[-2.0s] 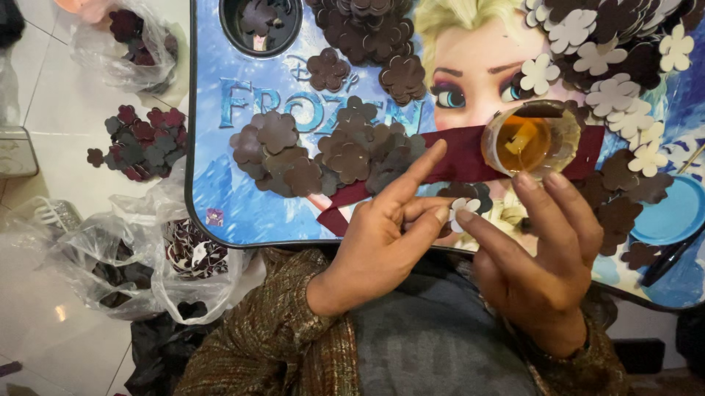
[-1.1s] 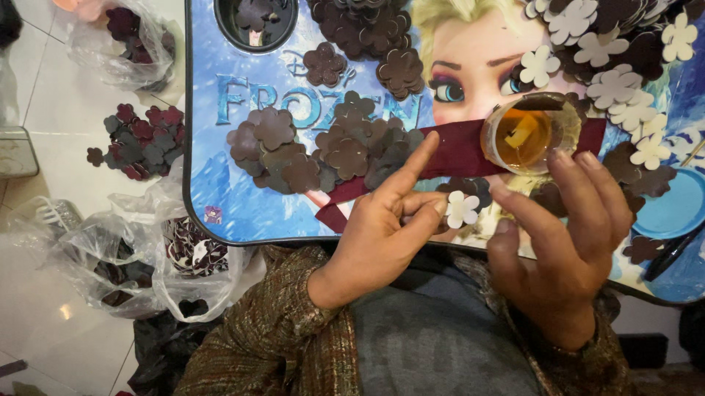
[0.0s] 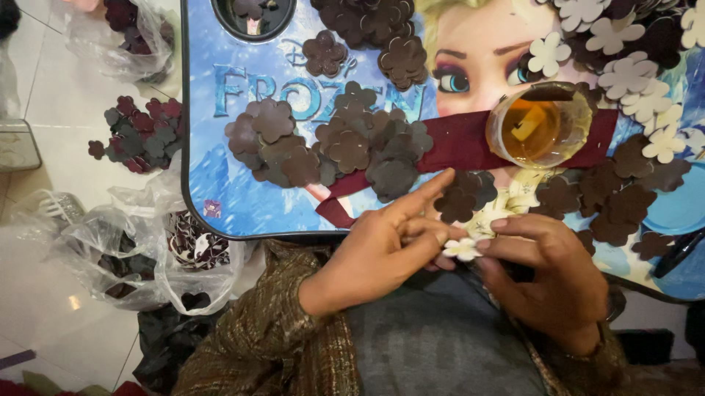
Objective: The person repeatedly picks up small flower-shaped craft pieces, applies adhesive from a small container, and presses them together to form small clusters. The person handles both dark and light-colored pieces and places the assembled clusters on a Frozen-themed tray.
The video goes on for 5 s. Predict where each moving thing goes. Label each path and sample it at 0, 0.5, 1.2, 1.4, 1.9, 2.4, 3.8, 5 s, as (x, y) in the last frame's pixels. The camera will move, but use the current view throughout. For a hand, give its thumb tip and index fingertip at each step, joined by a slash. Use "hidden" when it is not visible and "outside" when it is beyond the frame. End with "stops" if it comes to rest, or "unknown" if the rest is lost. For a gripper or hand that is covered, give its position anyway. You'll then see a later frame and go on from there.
small flower cutout, white on one side and brown on the other: (463, 250) (547, 215) (521, 232) (503, 236) (481, 223) (477, 223) (480, 231) (456, 193)
larger dark brown flower cutout: hidden hidden (471, 223) (476, 224) (475, 223) (472, 222) (477, 233) (456, 196)
left hand: (437, 238)/(447, 176) (458, 209)/(461, 175) (449, 217)/(463, 174) (448, 206)/(465, 165) (445, 204)/(462, 163) (443, 202)/(455, 161) (466, 234)/(442, 149) (450, 198)/(400, 112)
right hand: (483, 257)/(496, 236) (570, 238)/(668, 207) (547, 236)/(626, 177) (526, 237)/(598, 164) (504, 226)/(579, 163) (502, 223)/(580, 163) (503, 235)/(569, 163) (532, 232)/(623, 198)

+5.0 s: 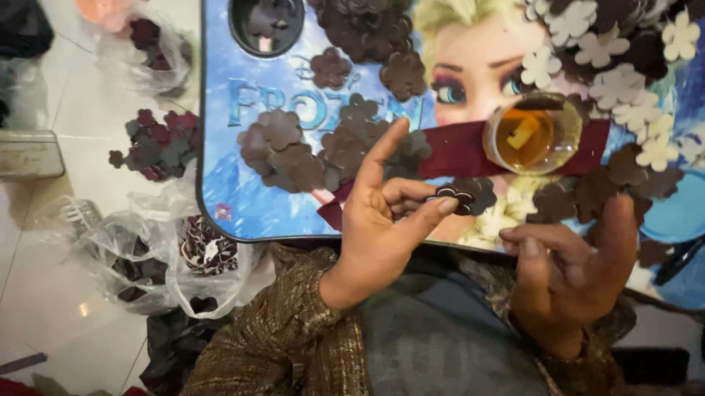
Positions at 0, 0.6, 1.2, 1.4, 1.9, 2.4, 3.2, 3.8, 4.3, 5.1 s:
small flower cutout, white on one side and brown on the other: (455, 199) (326, 33) hidden hidden hidden hidden hidden hidden hidden hidden
larger dark brown flower cutout: (455, 202) (327, 37) hidden hidden hidden hidden hidden hidden hidden hidden
small flower cutout, white on one side and brown on the other: hidden hidden hidden hidden (564, 115) (500, 229) (484, 212) (476, 216) (464, 207) (460, 202)
left hand: (448, 203)/(401, 121) (328, 47)/outside (363, 132)/(348, 68) (370, 161)/(359, 115) (369, 175)/(365, 136) (479, 242)/(492, 180) (460, 218)/(460, 151) (455, 219)/(451, 148) (447, 208)/(443, 148) (442, 203)/(438, 147)
right hand: (532, 240)/(620, 205) (521, 232)/(605, 204) (625, 184)/outside (629, 142)/outside (566, 136)/(662, 60) (528, 241)/(613, 161) (499, 230)/(485, 213) (530, 223)/(508, 211) (545, 193)/(561, 167) (493, 223)/(544, 177)

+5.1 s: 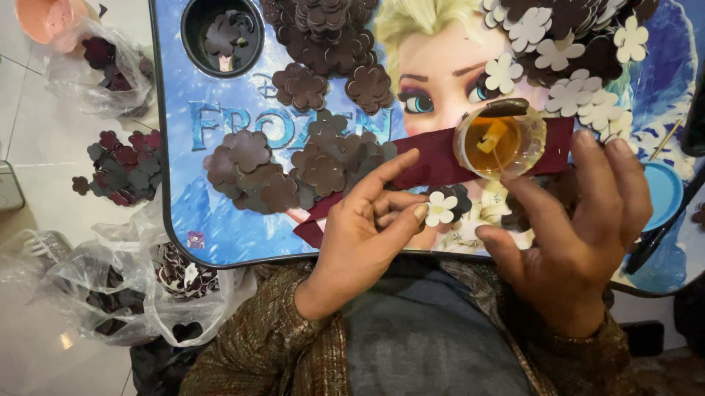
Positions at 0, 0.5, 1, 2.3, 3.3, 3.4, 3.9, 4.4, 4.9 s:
small flower cutout, white on one side and brown on the other: (439, 208) (447, 214) (455, 220) (473, 226) (469, 219) (467, 219) (491, 241) (464, 243) (455, 239)
larger dark brown flower cutout: hidden hidden hidden hidden (384, 187) (383, 187) (432, 218) (449, 231) (449, 239)
left hand: (422, 210)/(413, 154) (428, 214)/(422, 156) (431, 222)/(427, 163) (362, 186)/(355, 159) (390, 209)/(381, 180) (387, 207)/(381, 182) (394, 206)/(427, 201) (430, 226)/(456, 214) (418, 215)/(456, 219)
right hand: (473, 227)/(518, 177) (497, 281)/(500, 245) (470, 244)/(449, 226) (495, 229)/(537, 200) (489, 223)/(532, 187) (488, 223)/(530, 185) (514, 242)/(564, 191) (491, 244)/(522, 186) (481, 242)/(508, 178)

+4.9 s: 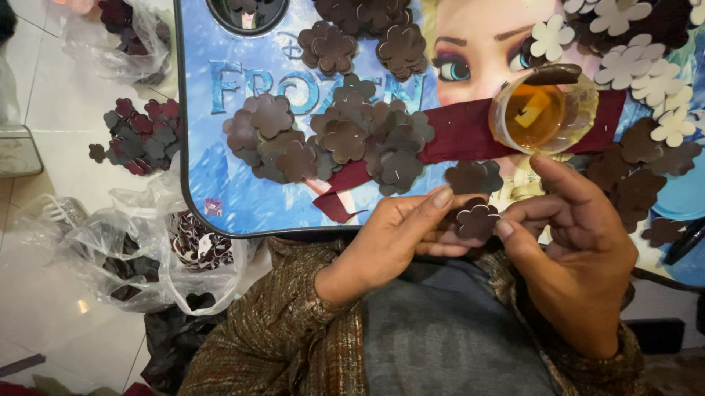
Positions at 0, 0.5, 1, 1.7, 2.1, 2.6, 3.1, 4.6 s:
small flower cutout, white on one side and brown on the other: (478, 221) (475, 224) (471, 221) (467, 221) (472, 221) (472, 227) (473, 220) (464, 202)
larger dark brown flower cutout: (471, 221) (470, 224) (470, 225) (467, 224) (472, 224) (472, 230) (473, 223) (463, 204)
left hand: (441, 194)/(479, 201) (443, 198)/(478, 206) (463, 227)/(481, 207) (465, 227)/(480, 198) (468, 233)/(461, 158) (474, 240)/(468, 166) (473, 235)/(461, 160) (451, 193)/(455, 148)
right hand: (505, 225)/(541, 159) (498, 226)/(535, 159) (495, 229)/(537, 161) (528, 220)/(573, 156) (521, 220)/(568, 161) (502, 206)/(560, 163) (507, 202)/(558, 159) (545, 207)/(614, 171)

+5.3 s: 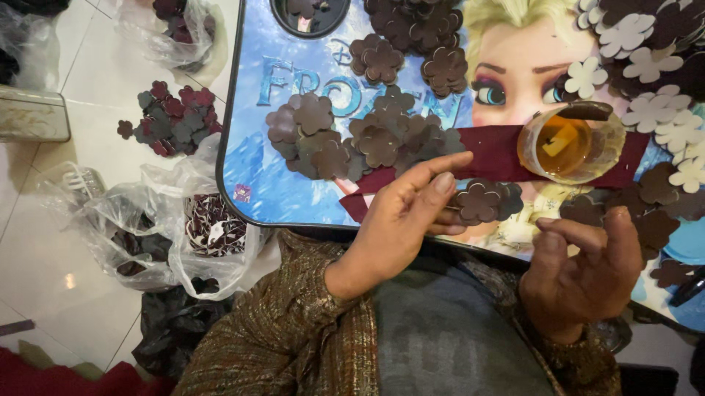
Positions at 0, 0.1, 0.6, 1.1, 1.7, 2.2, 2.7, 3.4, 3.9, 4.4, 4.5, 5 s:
small flower cutout, white on one side and brown on the other: (479, 201) (479, 201) (481, 198) (482, 206) (479, 211) (479, 211) (478, 212) (471, 212) (470, 201) (475, 198) (471, 199) (389, 104)
larger dark brown flower cutout: (478, 202) (478, 202) (480, 199) (480, 208) (479, 213) (479, 214) (478, 214) (471, 214) (470, 202) (474, 199) (471, 200) (389, 107)
left hand: (443, 181)/(465, 161) (440, 179)/(465, 160) (435, 176)/(465, 157) (472, 209)/(474, 167) (470, 218)/(471, 167) (471, 216)/(475, 167) (469, 216)/(472, 166) (464, 205)/(475, 188) (440, 177)/(467, 175) (420, 163)/(462, 159) (451, 186)/(464, 156) (393, 115)/(376, 65)
right hand: (556, 232)/(619, 221) (557, 229)/(619, 218) (554, 234)/(622, 219) (509, 252)/(584, 230) (502, 243)/(568, 217) (501, 243)/(565, 218) (501, 246)/(554, 217) (538, 255)/(641, 233) (539, 242)/(628, 220) (540, 240)/(624, 216) (539, 240)/(622, 219) (547, 237)/(639, 207)

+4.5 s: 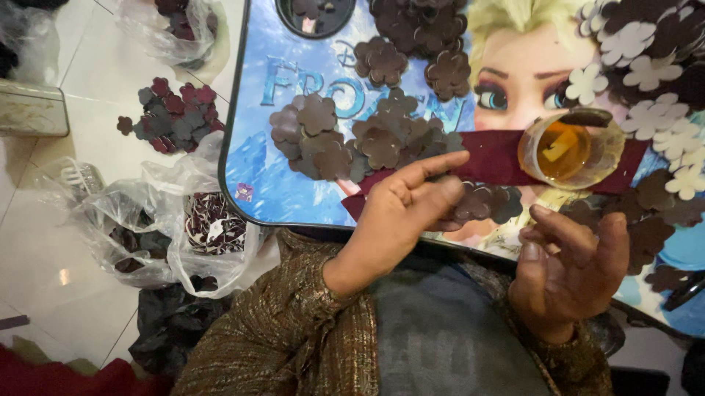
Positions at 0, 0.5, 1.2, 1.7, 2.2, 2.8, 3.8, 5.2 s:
small flower cutout, white on one side and brown on the other: (471, 201) (392, 106) hidden hidden hidden hidden hidden hidden
larger dark brown flower cutout: (471, 202) (392, 109) hidden hidden hidden hidden hidden hidden
small flower cutout, white on one side and brown on the other: hidden hidden hidden (704, 95) (523, 197) (485, 188) hidden (501, 205)
left hand: (452, 188)/(465, 159) (396, 117)/(380, 68) (429, 143)/(431, 98) (500, 220)/(525, 189) (489, 183)/(511, 164) (472, 188)/(486, 170) (477, 213)/(485, 195) (478, 200)/(492, 144)
right hand: (537, 243)/(619, 224) (545, 241)/(636, 212) (652, 149)/outside (674, 144)/outside (528, 235)/(590, 211) (515, 195)/(548, 166) (514, 242)/(541, 225) (527, 224)/(510, 205)

